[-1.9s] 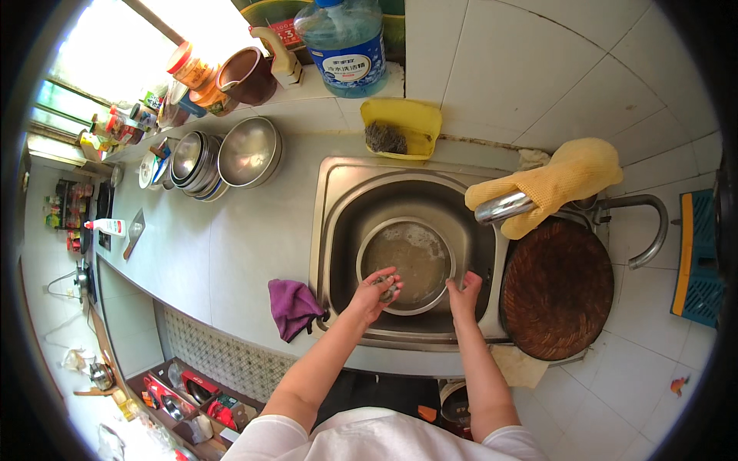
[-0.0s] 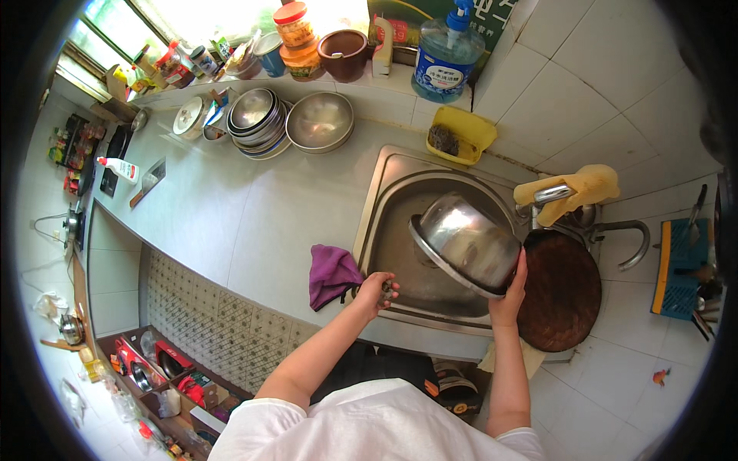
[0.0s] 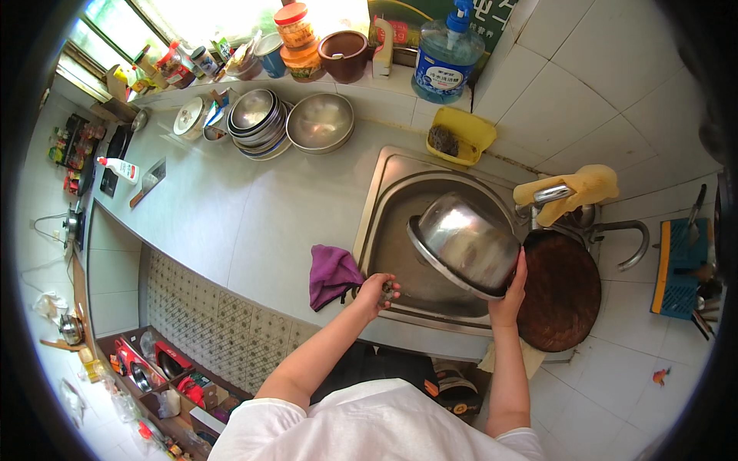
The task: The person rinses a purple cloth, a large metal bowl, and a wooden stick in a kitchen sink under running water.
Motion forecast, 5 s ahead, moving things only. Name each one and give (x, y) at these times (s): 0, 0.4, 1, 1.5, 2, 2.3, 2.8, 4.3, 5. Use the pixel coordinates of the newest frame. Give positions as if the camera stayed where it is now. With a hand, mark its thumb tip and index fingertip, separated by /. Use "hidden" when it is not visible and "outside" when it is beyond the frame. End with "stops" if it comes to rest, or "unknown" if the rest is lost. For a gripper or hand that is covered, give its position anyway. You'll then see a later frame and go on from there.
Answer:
large steel bowl: (464, 245) (456, 241) (447, 258) (437, 255) (442, 250) (436, 247) (422, 257) (436, 251) (443, 242)
small grey scouring cloth: (386, 293) (384, 296) (389, 298) (394, 300) (409, 294) (411, 294) (409, 303) (387, 292) hidden
chrome faucet lever: (522, 214) (522, 214) (522, 214) (522, 214) (536, 231) stops
left hand: (387, 275)/(393, 278) (392, 285)/(392, 274) (390, 266)/(391, 285) (411, 277)/(411, 285) (420, 280)/(421, 280) (420, 277)/(419, 277) (415, 286)/(418, 286) (398, 280)/(397, 281) (397, 249)/(396, 245)
right hand: (491, 278)/(523, 251) (483, 277)/(511, 254) (461, 295)/(457, 292) (453, 292)/(447, 290) (526, 248)/(532, 234) (519, 247)/(523, 240) (464, 223)/(452, 222) (470, 270)/(471, 273) (475, 268)/(472, 273)

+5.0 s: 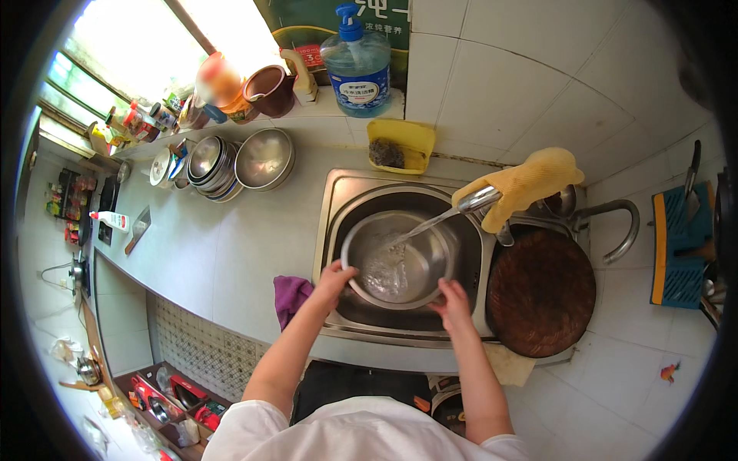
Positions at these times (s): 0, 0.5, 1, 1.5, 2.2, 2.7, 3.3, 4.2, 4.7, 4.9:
large steel bowl: (398, 259) (371, 242) (367, 234) (353, 222) (349, 232) (339, 251) (344, 246) (348, 262) (360, 255) (360, 262)
metal sink strainer basket: hidden (410, 261) (410, 261) (410, 261) (410, 261) (405, 259) (414, 265) (422, 323) (492, 403) outside
left hand: (356, 270)/(357, 266) (348, 263)/(339, 260) (343, 277)/(339, 280) (321, 269)/(318, 276) (312, 280)/(306, 286) (299, 300)/(287, 303) (299, 291)/(288, 296) (297, 278)/(291, 280) (314, 270)/(313, 250) (315, 276)/(317, 253)
right hand: (441, 280)/(440, 284) (447, 286)/(442, 284) (425, 297)/(427, 292) (499, 262)/(507, 249) (412, 287)/(415, 276) (405, 291)/(402, 279) (421, 293)/(417, 287) (417, 328)/(419, 325) (449, 375)/(456, 375) (476, 438)/(481, 436)

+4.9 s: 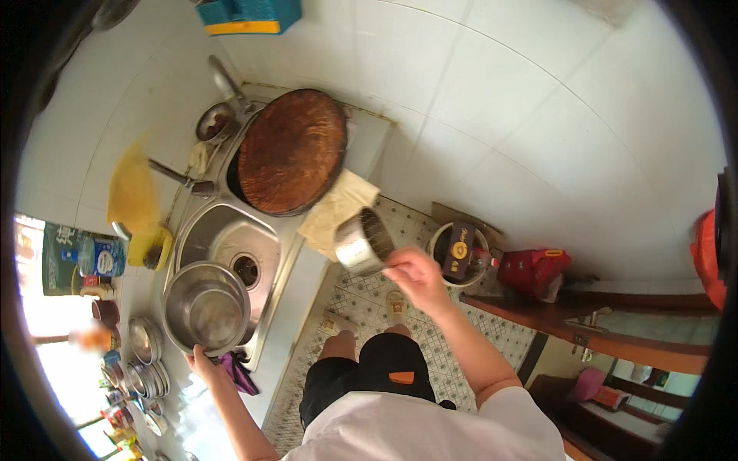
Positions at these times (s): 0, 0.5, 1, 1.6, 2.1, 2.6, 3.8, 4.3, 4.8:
large steel bowl: (206, 309) (213, 305) (201, 314) (200, 317) (203, 319) (205, 324) (202, 311) (207, 338) (230, 291)
metal sink strainer basket: (363, 242) (485, 254) (491, 260) (491, 261) (489, 246) (431, 235) (246, 267) (256, 268) hidden
small grey scouring cloth: hidden hidden hidden hidden hidden hidden (208, 368) (213, 393) (225, 378)
left hand: (200, 346)/(189, 336) (212, 344)/(207, 343) (203, 352)/(203, 356) (203, 356)/(204, 360) (207, 359)/(209, 361) (209, 364)/(210, 358) (198, 354)/(199, 350) (205, 381)/(203, 377) (225, 328)/(220, 323)
right hand: (388, 273)/(388, 265) (501, 256)/(494, 256) (500, 266)/(496, 260) (504, 265)/(499, 261) (485, 270)/(492, 265) (436, 265)/(440, 263) (261, 278)/(260, 274) (271, 282)/(267, 278) (247, 254)/(255, 269)

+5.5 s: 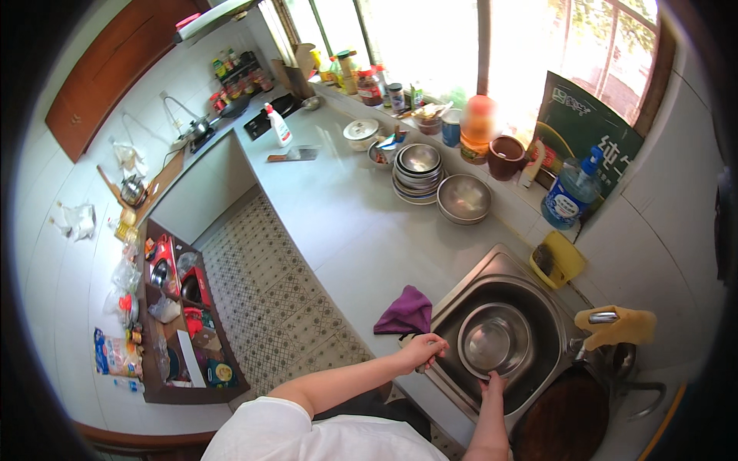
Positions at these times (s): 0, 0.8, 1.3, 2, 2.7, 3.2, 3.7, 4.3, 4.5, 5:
white spray bottle with red nozzle: (279, 126) (279, 126) (279, 126) (279, 126) (279, 126) (279, 126) (290, 125) (184, 157) (173, 160) (205, 138)
small grey scouring cloth: (427, 362) (485, 371) (437, 328) (424, 310) stops
left hand: (445, 341)/(445, 348) (487, 353)/(485, 349) (371, 339)/(372, 338) (236, 378)/(234, 377) (227, 284)/(224, 286) (225, 289)/(226, 293) (212, 280)/(212, 284) (198, 204)/(195, 205) (188, 187)/(189, 185) (206, 144)/(218, 138)
right hand: (489, 372)/(501, 367) (476, 373)/(486, 362) (435, 334)/(445, 326) (395, 264)/(406, 249) (295, 165)/(301, 158) (297, 129)/(319, 120) (315, 126)/(320, 117) (210, 164)/(216, 158) (196, 173)/(199, 170) (227, 175)/(235, 164)

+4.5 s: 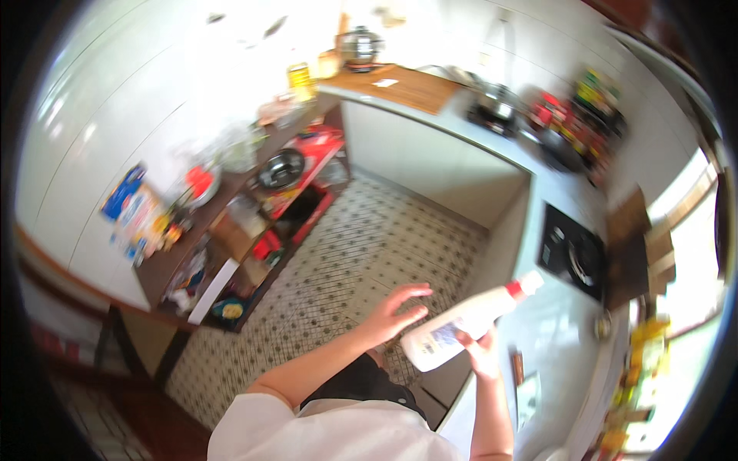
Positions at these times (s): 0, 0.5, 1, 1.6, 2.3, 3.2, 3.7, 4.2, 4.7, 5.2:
white spray bottle with red nozzle: (467, 323) outside outside hidden hidden hidden hidden hidden hidden hidden
left hand: (423, 312)/(429, 292) (514, 437)/(537, 408) outside unknown
right hand: (459, 335)/(467, 311) (462, 439)/(487, 432) outside outside unknown

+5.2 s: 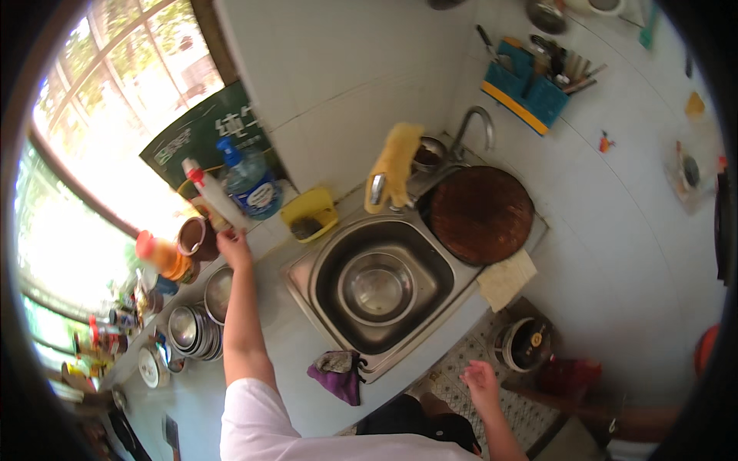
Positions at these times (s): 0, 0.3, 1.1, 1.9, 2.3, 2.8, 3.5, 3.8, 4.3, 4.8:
round wooden chopping board: (481, 214) (481, 214) (481, 214) (481, 214) (479, 220) (476, 222) (479, 214) (475, 240) (404, 362) (325, 458)
left hand: (242, 231)/(233, 232) (297, 281)/(297, 288) (468, 313)/(482, 285) (460, 285)/(458, 281) (471, 279)/(472, 280) (491, 256)/(489, 266) (491, 253)/(476, 267) (497, 281)/(478, 293) (467, 439)/(433, 449) outside
right hand: (468, 373)/(471, 364) (468, 374)/(469, 374) (536, 343)/(534, 340) (537, 247)/(536, 244) (511, 187)/(516, 177) (472, 176)/(478, 175) (494, 165)/(490, 167) (491, 184)/(485, 191) (394, 299)/(393, 290) (280, 441)/(284, 430)

